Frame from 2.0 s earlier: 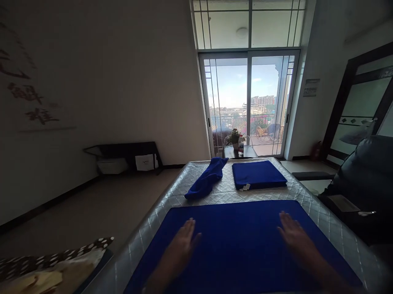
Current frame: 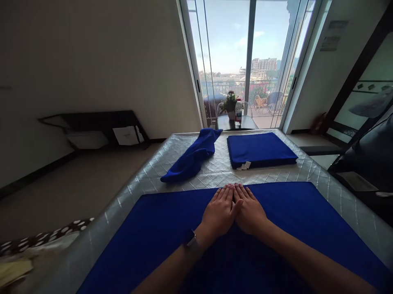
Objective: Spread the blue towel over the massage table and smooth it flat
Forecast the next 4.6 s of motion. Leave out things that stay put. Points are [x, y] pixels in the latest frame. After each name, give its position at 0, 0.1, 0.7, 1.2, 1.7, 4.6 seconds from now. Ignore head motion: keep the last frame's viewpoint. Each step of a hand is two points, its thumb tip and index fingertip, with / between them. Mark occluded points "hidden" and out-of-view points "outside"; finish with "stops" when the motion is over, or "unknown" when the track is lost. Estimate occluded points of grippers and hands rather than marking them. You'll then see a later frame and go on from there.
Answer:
large flat blue towel: [233, 237] [231, 236] [229, 227] [230, 243] [235, 236] [250, 264]
left hand: [240, 203]/[236, 187] [240, 202]/[235, 187] [240, 202]/[234, 186] [241, 202]/[235, 187] [156, 203]/[156, 191] [239, 208]/[241, 215]
right hand: [232, 207]/[230, 189] [231, 208]/[229, 189] [231, 206]/[229, 187] [232, 206]/[229, 188] [310, 190]/[305, 183] [281, 204]/[270, 210]

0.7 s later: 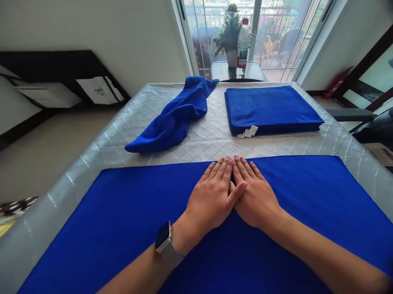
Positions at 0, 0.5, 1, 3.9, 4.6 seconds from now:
large flat blue towel: [226, 225] [228, 247] [234, 231] hidden [240, 228]
left hand: [243, 185]/[234, 161] [245, 185]/[236, 161] [118, 182]/[122, 164] unknown
right hand: [229, 187]/[227, 162] [230, 187]/[228, 163] [342, 169]/[331, 157] [317, 199]/[290, 200] [315, 180]/[303, 164]

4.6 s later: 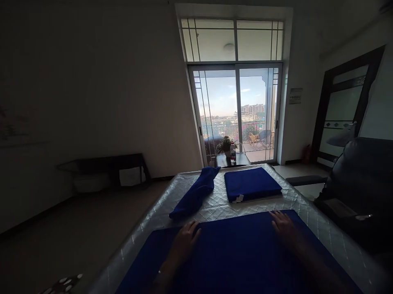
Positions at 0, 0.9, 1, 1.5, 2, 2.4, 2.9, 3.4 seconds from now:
large flat blue towel: [232, 256] [228, 261] [229, 261] [228, 260] [233, 260] [234, 260] [229, 263] [230, 268]
left hand: [201, 230]/[202, 224] [200, 228]/[203, 227] [219, 233]/[223, 231] [224, 236]/[222, 222] [200, 232]/[196, 222] [168, 239]/[165, 229] [165, 239]/[162, 229] [194, 232]/[191, 221]
right hand: [274, 223]/[269, 215] [274, 218]/[270, 209] [245, 229]/[240, 218] [229, 234]/[230, 219] unknown

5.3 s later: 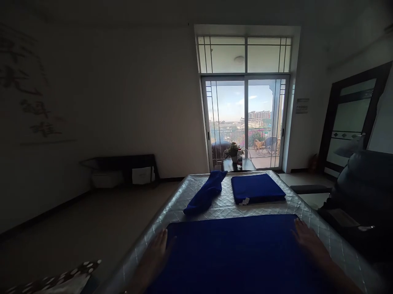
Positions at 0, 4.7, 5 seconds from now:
left hand: [180, 238]/[176, 229] [215, 272]/[212, 250] [243, 263]/[238, 243]
right hand: [291, 232]/[288, 224] [278, 253]/[278, 238] [237, 261]/[234, 240]

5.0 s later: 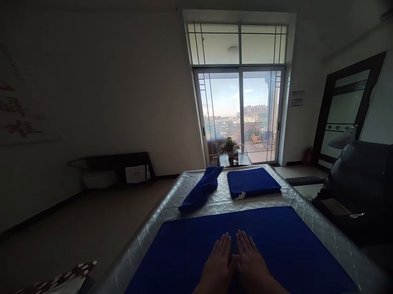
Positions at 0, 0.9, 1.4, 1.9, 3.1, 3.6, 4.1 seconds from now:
right hand: [233, 255]/[230, 235] [297, 237]/[296, 226] [233, 235]/[235, 222] [257, 227]/[261, 216] [269, 217]/[268, 209] [247, 222]/[244, 211] [281, 215]/[282, 207]

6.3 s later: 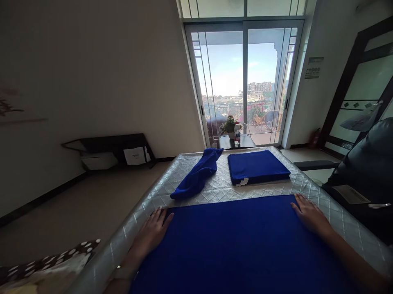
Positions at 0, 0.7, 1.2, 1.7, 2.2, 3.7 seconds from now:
left hand: [167, 221]/[169, 209] [165, 223]/[171, 212] [165, 223]/[171, 212] [168, 221]/[169, 209] [167, 222]/[171, 212] [233, 214]/[237, 207]
right hand: [294, 205]/[295, 195] [293, 205]/[295, 195] [293, 205]/[295, 195] [293, 205]/[295, 195] [293, 205]/[295, 195] [236, 215]/[229, 204]

